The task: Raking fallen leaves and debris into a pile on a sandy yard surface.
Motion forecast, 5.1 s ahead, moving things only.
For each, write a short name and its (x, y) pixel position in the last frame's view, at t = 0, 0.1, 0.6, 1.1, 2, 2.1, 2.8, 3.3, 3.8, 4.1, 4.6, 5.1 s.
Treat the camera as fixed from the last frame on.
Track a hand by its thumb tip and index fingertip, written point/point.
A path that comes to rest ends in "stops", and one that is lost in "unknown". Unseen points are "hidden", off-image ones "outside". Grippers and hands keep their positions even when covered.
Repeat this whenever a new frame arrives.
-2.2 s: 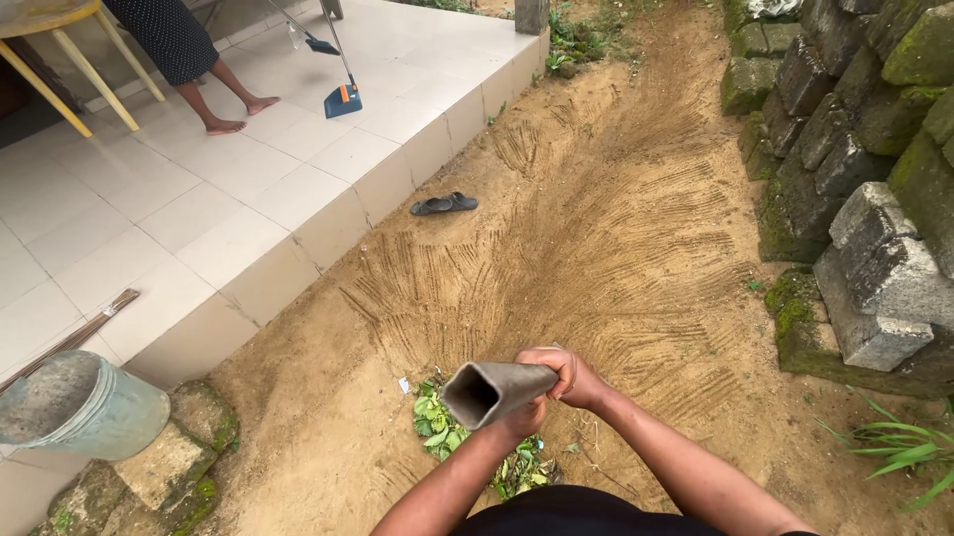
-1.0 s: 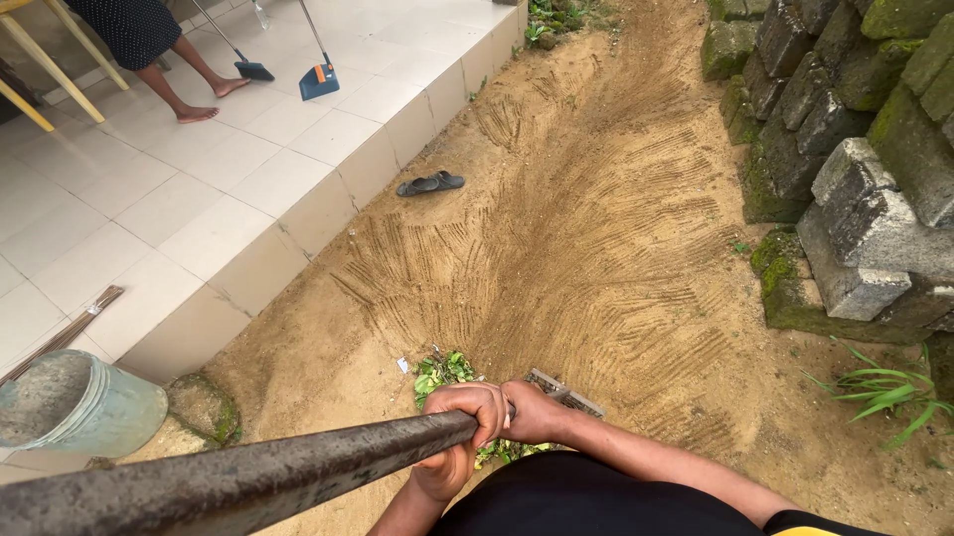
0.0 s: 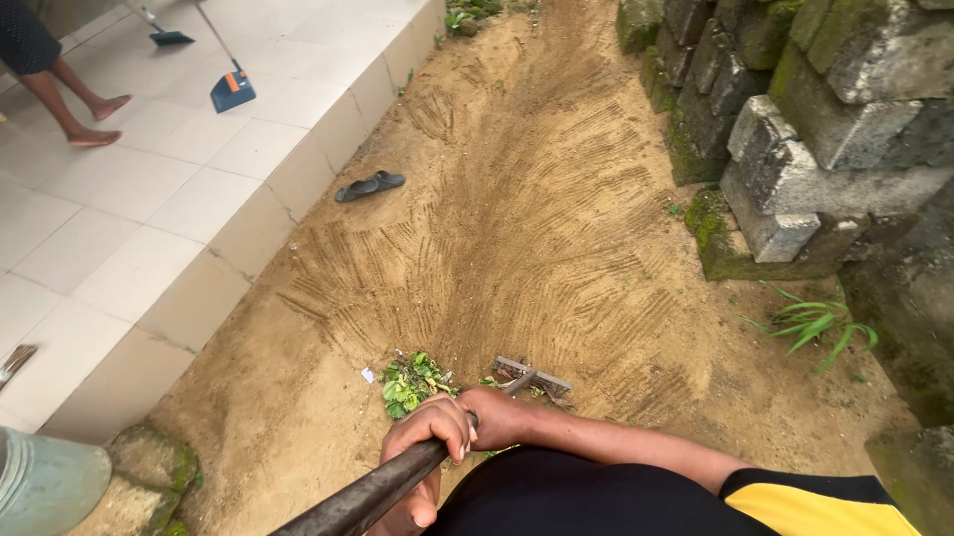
long-handled metal rake: (447, 439) (454, 433) (483, 416) (488, 396) (485, 373) (475, 379) (512, 391) (644, 366) (676, 347) (654, 346) (610, 372) (703, 342)
left hand: (416, 519)/(453, 457) (425, 510)/(453, 455) (466, 461)/(463, 452) (481, 445)/(462, 437) (479, 390)/(460, 405) (464, 396)/(445, 412) (448, 470)/(434, 454) (628, 422)/(598, 411) (651, 378)/(625, 371) (623, 358)/(595, 359) (550, 400)/(528, 378) (669, 381)/(644, 357)
right hand: (456, 448)/(463, 435) (455, 450)/(464, 436) (473, 439)/(479, 428) (476, 414)/(471, 401) (477, 393)/(481, 387) (469, 400)/(475, 393) (467, 414)/(474, 411) (588, 368)/(596, 375) (624, 360)/(633, 362) (593, 356)/(603, 358) (556, 372)/(560, 372) (646, 336)/(654, 350)

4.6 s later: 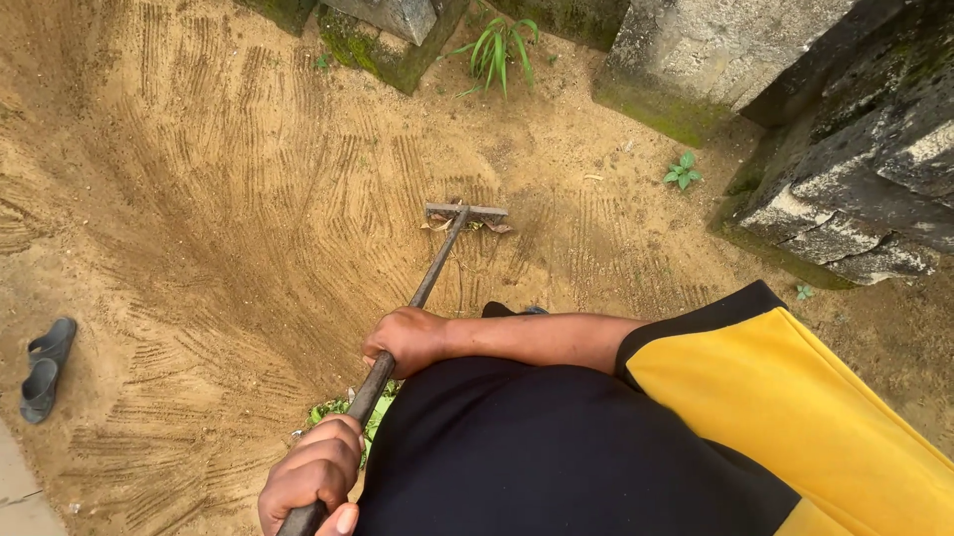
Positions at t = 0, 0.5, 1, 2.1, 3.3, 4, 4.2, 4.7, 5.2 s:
long-handled metal rake: (398, 339) (419, 225) (465, 123) (432, 320) (368, 221) (381, 263) (377, 313) (381, 495) outside
left hand: (360, 511)/(329, 503) (415, 348)/(379, 347) (492, 177)/(463, 190) (418, 463)/(400, 469) (378, 294)/(370, 312) (378, 350)/(379, 364) (358, 445)/(366, 443) outside outside
right hand: (380, 368)/(383, 364) (394, 251)/(412, 252) (455, 169)/(463, 162) (426, 346)/(431, 335) (382, 249)/(384, 238) (400, 288)/(400, 275) (397, 331)/(399, 317) (409, 475)/(400, 463) (403, 505)/(390, 500)

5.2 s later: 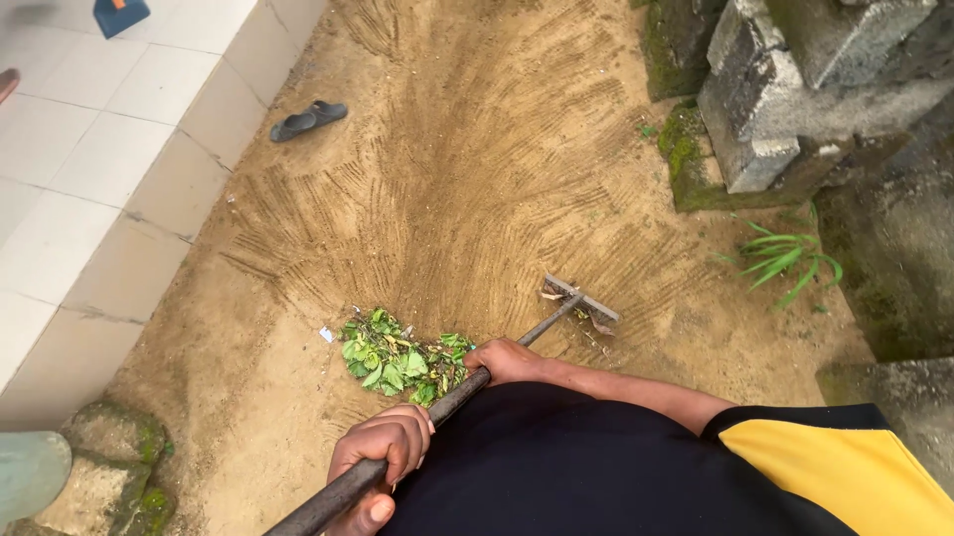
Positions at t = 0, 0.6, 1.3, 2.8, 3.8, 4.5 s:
long-handled metal rake: (493, 366) (528, 358) (478, 500) (542, 530) outside outside
left hand: (384, 506)/(384, 478) (541, 473)/(525, 461) outside outside outside outside
right hand: (479, 388)/(478, 375) (508, 380)/(512, 372) (464, 517)/(469, 501) (513, 514)/(522, 506) outside outside

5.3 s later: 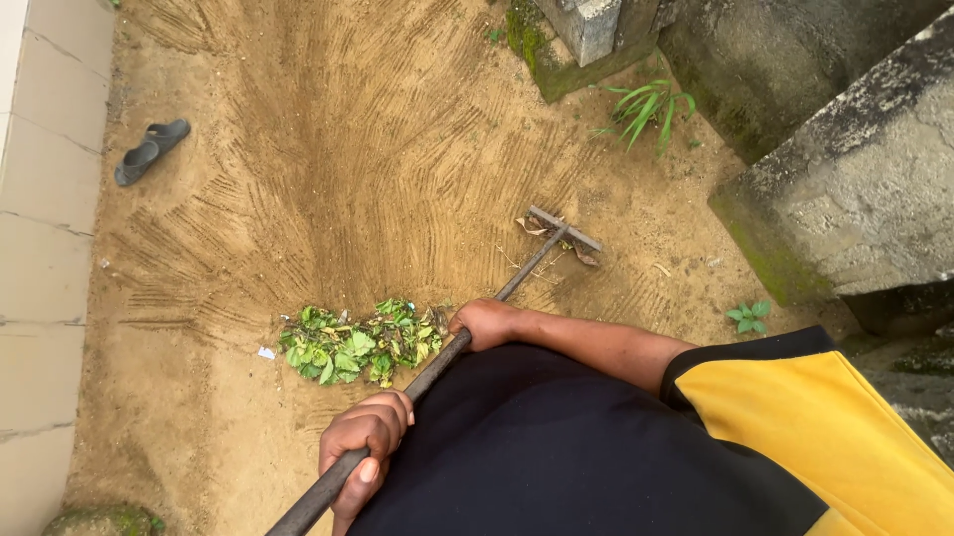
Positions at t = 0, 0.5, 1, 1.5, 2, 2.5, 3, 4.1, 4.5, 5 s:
long-handled metal rake: (475, 326) (453, 343) (395, 435) (357, 520) (376, 513) (411, 530) outside outside outside outside
pile of green leaves: (362, 342) (362, 342) (362, 342) (362, 342) (362, 342) (362, 342) (363, 426) (353, 453) (352, 454) (339, 469)
left hand: (374, 469)/(370, 463) (326, 495)/(333, 491) outside outside outside outside outside outside outside outside
right hand: (459, 350)/(464, 343) (440, 367)/(449, 358) (405, 437)/(408, 423) (387, 506)/(389, 485) (400, 507)/(399, 485) outside/(419, 520) outside outside outside outside

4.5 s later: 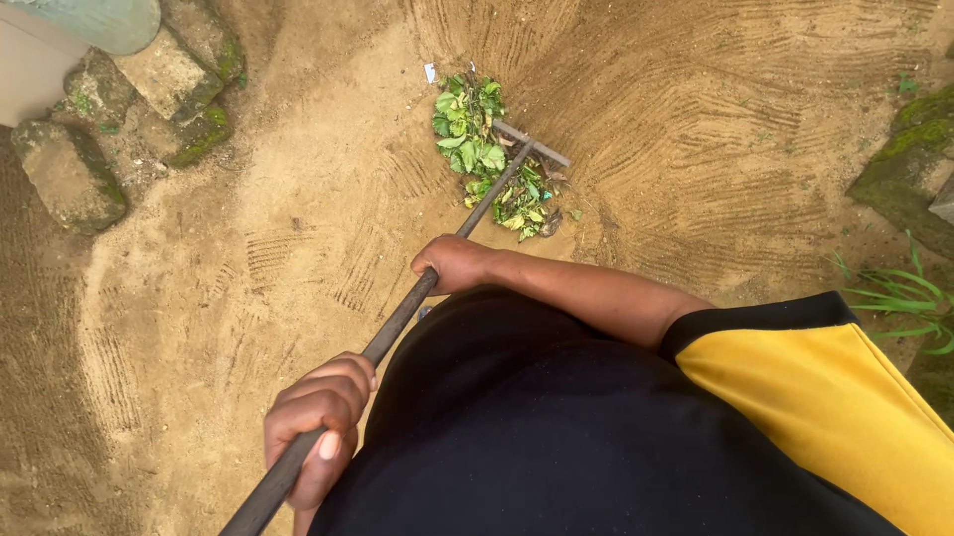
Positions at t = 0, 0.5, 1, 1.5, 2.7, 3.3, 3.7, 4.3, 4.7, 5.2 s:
long-handled metal rake: (441, 262) (395, 273) (367, 223) (427, 137) (327, 230) (347, 204) (388, 115) (398, 124) (364, 172) (336, 211)
pile of green leaves: (489, 161) (476, 158) (481, 144) (481, 144) (483, 182) (477, 173) stops
left hand: (341, 443)/(338, 440) (245, 481)/(231, 465) (192, 432)/(188, 399) (344, 240)/(326, 249) (125, 391)/(148, 397) (195, 378)/(199, 376) (321, 212)/(311, 231) (330, 215)/(331, 237) (251, 287)/(253, 306) (195, 378)/(182, 383)
right hand: (424, 292)/(439, 277) (394, 303)/(398, 296) (372, 250)/(376, 244) (418, 175)/(432, 170) (337, 262)/(346, 252) (360, 243)/(359, 231) (391, 164)/(398, 155) (393, 178)/(401, 168) (365, 222)/(372, 211) (345, 257)/(346, 244)

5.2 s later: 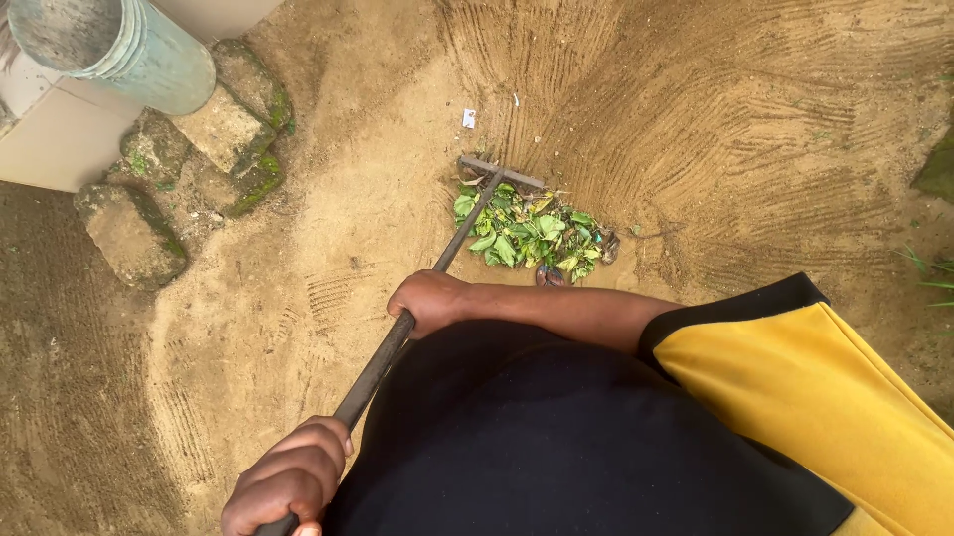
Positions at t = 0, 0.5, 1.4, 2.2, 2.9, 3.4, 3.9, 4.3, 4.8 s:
long-handled metal rake: (419, 301) (469, 233) (477, 254) (453, 274) (472, 190) (468, 225) (457, 322) (500, 274) (561, 163)
pile of green leaves: (526, 232) (537, 224) (537, 224) (537, 224) (537, 224) (537, 224) (559, 249) (579, 233) (579, 233)
small white paper scrap: (468, 118) (468, 118) (468, 118) (468, 118) (468, 118) (491, 142) (494, 210) (528, 195) hidden
left hand: (324, 527)/(299, 521) (398, 393)/(374, 400) (412, 400)/(400, 409) (373, 508)/(343, 480) (472, 298)/(457, 315) (449, 343)/(439, 363) (406, 478)/(378, 488) (463, 424)/(434, 425) (563, 266)/(539, 282)
right hand: (412, 333)/(414, 320) (455, 260)/(464, 255) (459, 285)/(470, 275) (424, 305)/(449, 292) (458, 238)/(466, 228) (451, 267)/(460, 257) (438, 358)/(446, 345) (472, 310)/(480, 301) (529, 203)/(536, 196)

